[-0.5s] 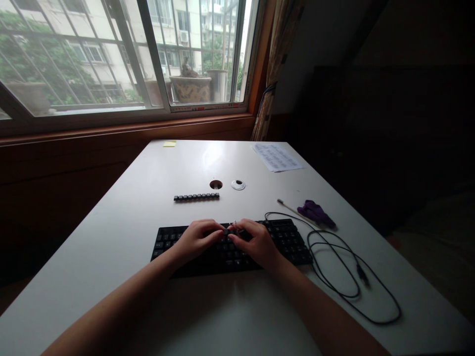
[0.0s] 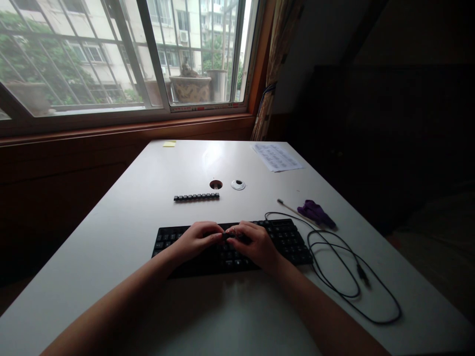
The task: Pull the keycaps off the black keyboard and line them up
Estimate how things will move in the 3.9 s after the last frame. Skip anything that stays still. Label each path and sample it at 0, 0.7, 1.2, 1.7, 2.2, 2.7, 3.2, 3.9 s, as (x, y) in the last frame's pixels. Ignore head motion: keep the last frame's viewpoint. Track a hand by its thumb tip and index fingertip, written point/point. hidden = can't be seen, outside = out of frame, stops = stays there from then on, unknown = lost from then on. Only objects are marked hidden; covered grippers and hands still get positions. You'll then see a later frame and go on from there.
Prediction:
wire keycap puller: (242, 235) (242, 235) (251, 224) (253, 221) (253, 221) (253, 220) (250, 214) (232, 192)
black keycap: (225, 235) (225, 235) (235, 220) (237, 216) (237, 216) (238, 216) (235, 213) (226, 196)
left hand: (224, 236)/(226, 241) (224, 237)/(226, 239) (218, 231)/(223, 232) (213, 230)/(224, 227) (213, 231)/(224, 228) (215, 234)/(223, 231) (217, 241)/(223, 237) (222, 244)/(230, 232)
right hand: (230, 241)/(228, 235) (230, 241)/(227, 234) (240, 223)/(238, 219) (242, 220)/(240, 216) (242, 219)/(240, 216) (242, 219)/(241, 216) (239, 216)/(238, 214) (228, 197)/(229, 196)

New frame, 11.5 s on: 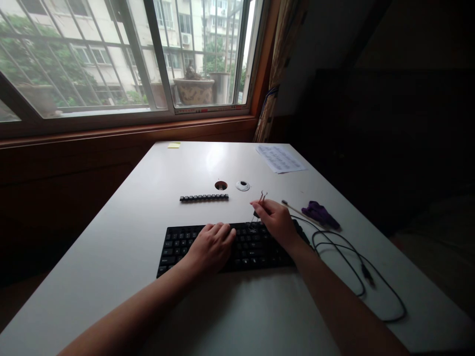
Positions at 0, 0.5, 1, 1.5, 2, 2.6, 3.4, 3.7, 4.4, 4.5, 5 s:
wire keycap puller: (258, 210) (257, 211) (257, 214) (259, 212) (260, 212) (260, 212) (243, 220) (245, 220) (250, 218) (252, 218) (254, 221)
black keycap: hidden hidden hidden hidden (247, 225) (246, 224) (227, 229) (226, 229) (223, 220) (223, 220) (227, 223)
left hand: (230, 245)/(237, 233) (228, 243)/(236, 232) (228, 244)/(236, 233) (229, 243)/(237, 233) (229, 243)/(237, 233) (229, 243)/(237, 232) (228, 232)/(228, 226) (228, 233)/(230, 225) (225, 226)/(226, 219) (225, 226)/(225, 219) (227, 227)/(223, 222)
right hand: (255, 205)/(252, 206) (254, 210)/(253, 212) (250, 214)/(249, 216) (253, 210)/(253, 215) (255, 207)/(255, 212) (257, 207)/(256, 213) (246, 214)/(239, 218) (247, 213)/(241, 218) (252, 211)/(247, 215) (252, 211)/(247, 217) (250, 211)/(250, 220)

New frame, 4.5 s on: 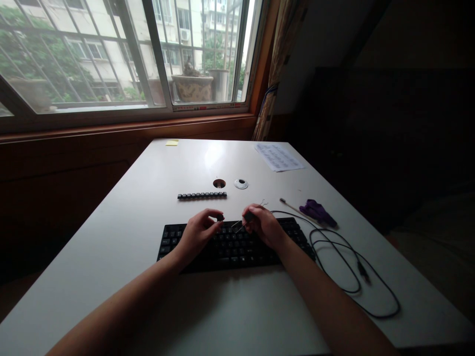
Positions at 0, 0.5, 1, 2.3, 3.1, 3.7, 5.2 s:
wire keycap puller: (249, 216) (251, 218) (245, 220) (247, 188) (238, 190) (238, 191) (257, 185)
black keycap: (220, 218) (225, 220) (227, 227) (237, 194) (229, 194) stops
left hand: (222, 223)/(223, 216) (225, 225)/(221, 220) (226, 232)/(224, 227) (224, 230)/(228, 230) stops
right hand: (250, 208)/(245, 215) (248, 209)/(248, 218) (232, 229)/(229, 222) (240, 195)/(239, 193) (232, 196)/(232, 193) (232, 196)/(232, 193) (254, 179)/(248, 180)

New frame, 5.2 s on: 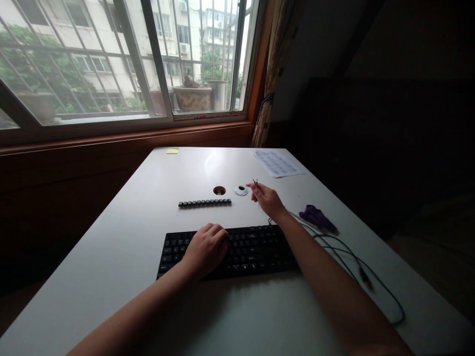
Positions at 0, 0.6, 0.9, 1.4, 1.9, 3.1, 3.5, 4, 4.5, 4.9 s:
wire keycap puller: (257, 192) (281, 212) (274, 214) (264, 224) (265, 226) (261, 224) (263, 222) (266, 221) (248, 230) (245, 234)
black keycap: hidden hidden hidden hidden hidden hidden (253, 229) (253, 227) (228, 234) (227, 238)
left hand: (225, 241)/(229, 240) (226, 240)/(231, 238) (226, 240)/(231, 237) (226, 241)/(232, 236) (227, 242)/(233, 237) (228, 243)/(232, 237) (228, 242)/(232, 238) (228, 242)/(233, 237) (230, 242)/(231, 229) (228, 241)/(230, 236)
right hand: (254, 186)/(248, 187) (284, 205)/(277, 205) (278, 209)/(274, 210) (266, 218)/(264, 221) (262, 221)/(262, 223) (252, 223)/(255, 225) (263, 214)/(260, 222) (266, 213)/(262, 220) (253, 224)/(246, 226) (251, 229)/(242, 230)

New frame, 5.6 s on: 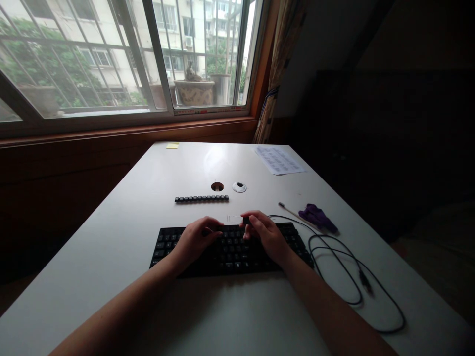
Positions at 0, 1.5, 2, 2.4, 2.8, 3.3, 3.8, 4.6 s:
wire keycap puller: (246, 220) (244, 236) (246, 237) (246, 237) (246, 238) (255, 216) (244, 197) (240, 196)
black keycap: (220, 228) (226, 237) (227, 237) (228, 238) (229, 238) (241, 213) (235, 197) (232, 197)
left hand: (221, 233)/(221, 227) (223, 243)/(222, 236) (222, 239)/(225, 235) (223, 240)/(226, 238) (224, 238)/(225, 239) (223, 239)/(229, 237) (223, 239)/(228, 240) (222, 241)/(229, 241)
right hand: (252, 217)/(243, 217) (232, 243)/(229, 236) (234, 243)/(231, 236) (233, 244)/(230, 237) (232, 246)/(230, 238) (246, 218)/(243, 213) (238, 199)/(236, 197) (234, 200)/(233, 196)

